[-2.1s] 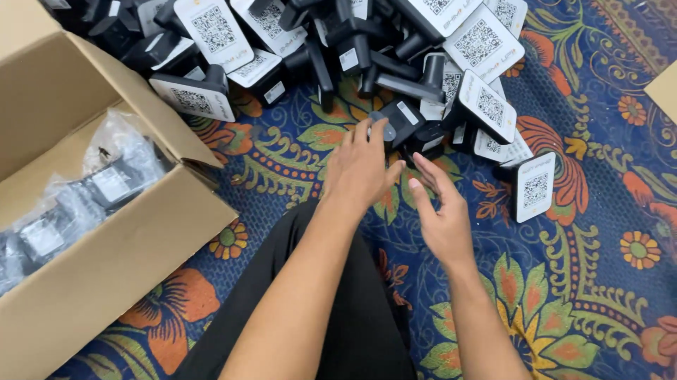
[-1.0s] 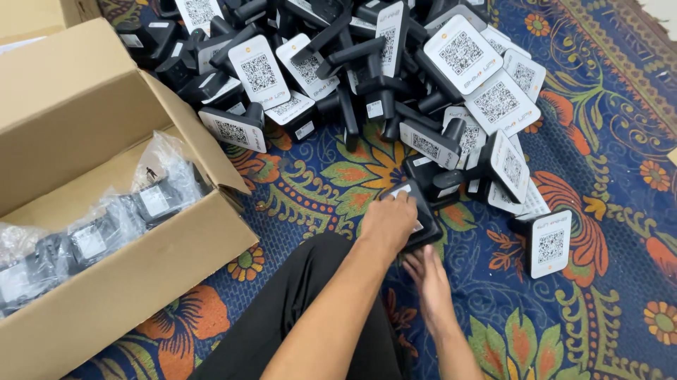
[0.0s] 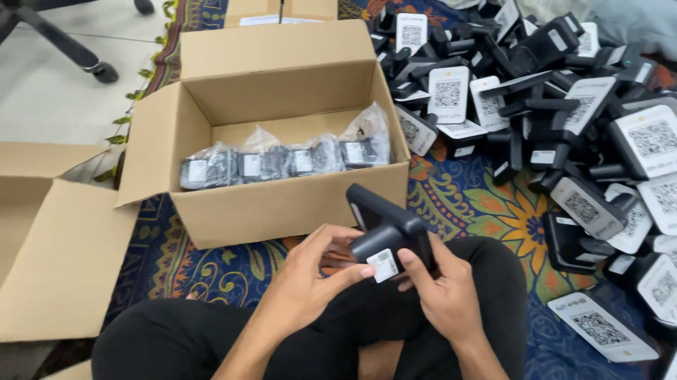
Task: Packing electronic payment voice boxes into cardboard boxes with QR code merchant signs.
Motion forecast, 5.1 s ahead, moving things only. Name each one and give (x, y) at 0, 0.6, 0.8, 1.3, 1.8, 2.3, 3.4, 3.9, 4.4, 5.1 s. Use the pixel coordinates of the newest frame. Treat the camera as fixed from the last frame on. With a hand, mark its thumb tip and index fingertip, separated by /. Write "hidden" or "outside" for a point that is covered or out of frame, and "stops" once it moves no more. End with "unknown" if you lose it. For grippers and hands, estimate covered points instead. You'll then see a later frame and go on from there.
black payment voice box with white QR sign: (387, 232) (285, 251) (283, 253) (282, 257) (292, 256) (292, 256) (283, 268) (300, 269) (292, 248) (286, 248)
left hand: (370, 271)/(359, 239) (278, 255)/(273, 250) (274, 256)/(270, 251) (271, 258)/(272, 251) (256, 230)/(241, 225) (258, 214)/(244, 213) (267, 238)/(270, 258) (285, 285)/(285, 279) (276, 253)/(269, 238) (219, 272)/(211, 250)
right hand: (406, 252)/(403, 231) (297, 253)/(301, 233) (304, 256)/(309, 231) (303, 264)/(303, 241) (308, 261)/(311, 244) (308, 256)/(305, 240) (305, 263)/(304, 264) (307, 269)/(323, 243) (309, 249)/(312, 236) (276, 252)/(278, 230)

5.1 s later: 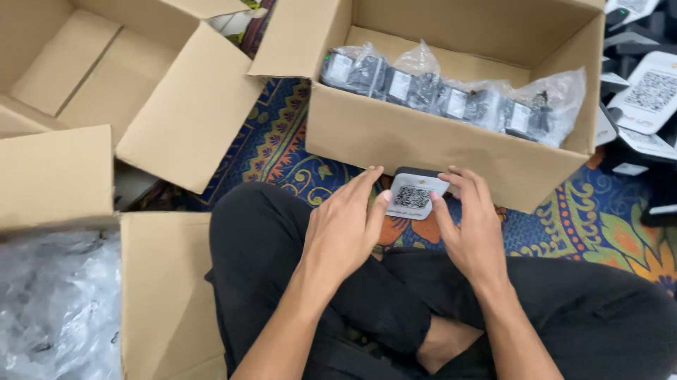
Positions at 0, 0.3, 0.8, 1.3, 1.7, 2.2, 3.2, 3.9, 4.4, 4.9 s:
clear plastic bag: hidden hidden hidden hidden outside (144, 368) (421, 219) (414, 243) (423, 227) (421, 243)
left hand: (384, 194)/(374, 168) (272, 266)/(245, 217) (83, 379)/(73, 363) (80, 347)/(25, 357) outside outside/(8, 358) (371, 185)/(377, 178) (366, 209)/(374, 198) (311, 187)/(345, 188) (455, 217)/(455, 214)
right hand: (435, 197)/(444, 175) (305, 222)/(297, 195) (114, 325)/(84, 308) (123, 323)/(99, 308) (121, 322)/(85, 249) (226, 295)/(213, 244) (506, 201)/(516, 183) (483, 222)/(473, 193) (500, 217)/(509, 194) (487, 229)/(494, 203)

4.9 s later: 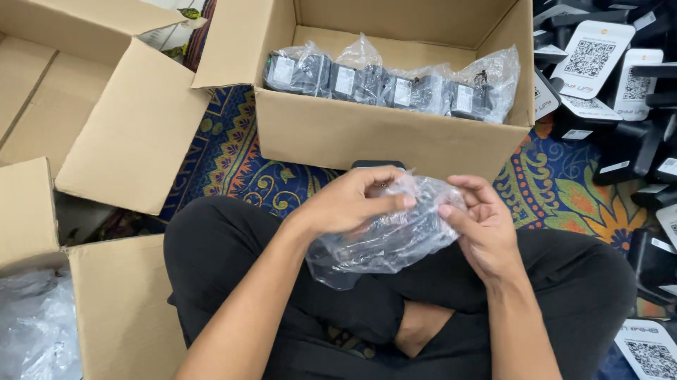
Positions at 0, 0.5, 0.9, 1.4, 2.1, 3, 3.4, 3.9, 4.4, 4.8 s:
clear plastic bag: (383, 232) (394, 209) (402, 201) (388, 203) (412, 199) (421, 173) (392, 156) (376, 105) (377, 98) (380, 94)
left hand: (409, 203)/(412, 199) (384, 163)/(385, 175) (362, 141)/(378, 124) (341, 132)/(357, 118) (308, 126)/(324, 117) (359, 190)/(362, 173) (377, 195)/(366, 183) (378, 151)/(368, 146) (348, 150)/(335, 148) (345, 153)/(346, 148)
right hand: (446, 210)/(450, 182) (483, 184)/(497, 174) (475, 193)/(443, 178) (449, 190)/(435, 189) (451, 189)/(429, 184) (465, 210)/(510, 178) (389, 213)/(436, 160) (393, 169)/(431, 136) (428, 150)/(425, 154) (423, 152)/(422, 153)

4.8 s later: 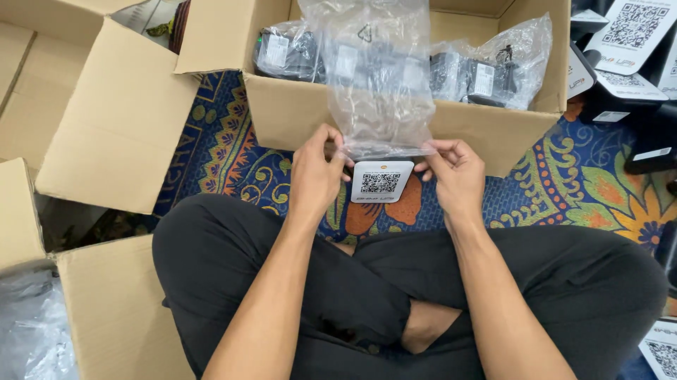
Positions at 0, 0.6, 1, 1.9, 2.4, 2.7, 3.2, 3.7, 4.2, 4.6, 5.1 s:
black payment voice box with white QR sign: (380, 180) (380, 180) (380, 180) (398, 160) (393, 170) (399, 168) (396, 165) (382, 168) (377, 205) stops
clear plastic bag: (378, 82) (364, 118) (371, 130) (397, 104) (397, 112) (392, 112) (393, 123) (373, 140) (377, 208) stops
left hand: (341, 149)/(341, 144) (343, 173)/(334, 167) (336, 187)/(335, 182) (362, 165)/(379, 165) (347, 173)/(347, 167) (356, 175)/(354, 168) (354, 175)/(360, 167) (355, 186)/(341, 157) (357, 202)/(358, 176) (358, 197)/(366, 187) (366, 203)/(375, 198)
right hand: (426, 145)/(425, 145) (416, 170)/(427, 166) (412, 187)/(421, 178) (411, 186)/(405, 179) (407, 186)/(392, 181) (402, 192)/(393, 184) (413, 189)/(402, 184) (412, 188)/(406, 188) (403, 197)/(398, 203) (401, 197)/(397, 207) (408, 199)/(409, 206)

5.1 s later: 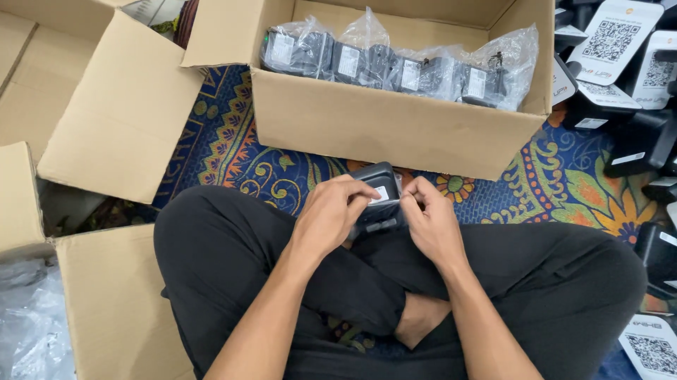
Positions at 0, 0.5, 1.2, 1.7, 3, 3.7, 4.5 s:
black payment voice box with white QR sign: (377, 197) (375, 187) (376, 187) (393, 207) (409, 183) (417, 177) (421, 187)
clear plastic bag: (378, 208) (379, 184) (390, 184) (410, 207) (410, 179) (415, 187) (426, 187)
left hand: (366, 197)/(374, 193) (352, 191)/(354, 153) (356, 160)/(358, 159) (377, 183)/(383, 178) (394, 224)/(403, 198) (383, 225)/(393, 207) (381, 230)/(395, 203)
right hand: (405, 195)/(407, 203) (417, 196)/(414, 205) (440, 205)/(441, 214) (446, 167)/(424, 182) (439, 220)/(441, 165) (426, 227)/(427, 188) (457, 251)/(434, 200)

